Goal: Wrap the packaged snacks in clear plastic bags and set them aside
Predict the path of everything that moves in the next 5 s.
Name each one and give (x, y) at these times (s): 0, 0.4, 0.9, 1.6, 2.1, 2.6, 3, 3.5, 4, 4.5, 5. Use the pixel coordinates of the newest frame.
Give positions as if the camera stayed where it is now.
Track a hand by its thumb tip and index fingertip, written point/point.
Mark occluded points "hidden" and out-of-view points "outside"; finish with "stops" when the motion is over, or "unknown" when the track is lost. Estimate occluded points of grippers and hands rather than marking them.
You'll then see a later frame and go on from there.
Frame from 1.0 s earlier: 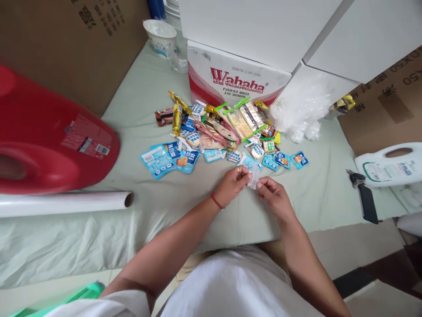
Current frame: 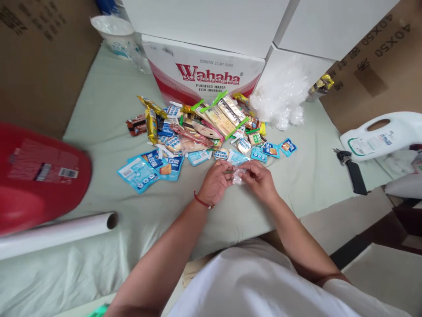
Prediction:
clear plastic bag: (237, 177) (240, 174) (241, 177) (237, 165) (243, 161) (239, 171) (243, 173) (246, 170) (246, 170) (244, 168) (257, 173)
left hand: (232, 166)/(230, 168) (237, 169)/(233, 171) (238, 166)/(233, 171) (241, 173)/(231, 171) (239, 171)/(228, 170) unknown
right hand: (239, 174)/(236, 170) (245, 172)/(244, 170) (248, 172)/(246, 173) (240, 185)/(246, 170) (264, 169)/(262, 167) (246, 171)/(244, 171) (258, 171)/(259, 173) (275, 160)/(264, 164) (264, 167)/(264, 170) (264, 167)/(263, 170) (292, 169)/(293, 173)

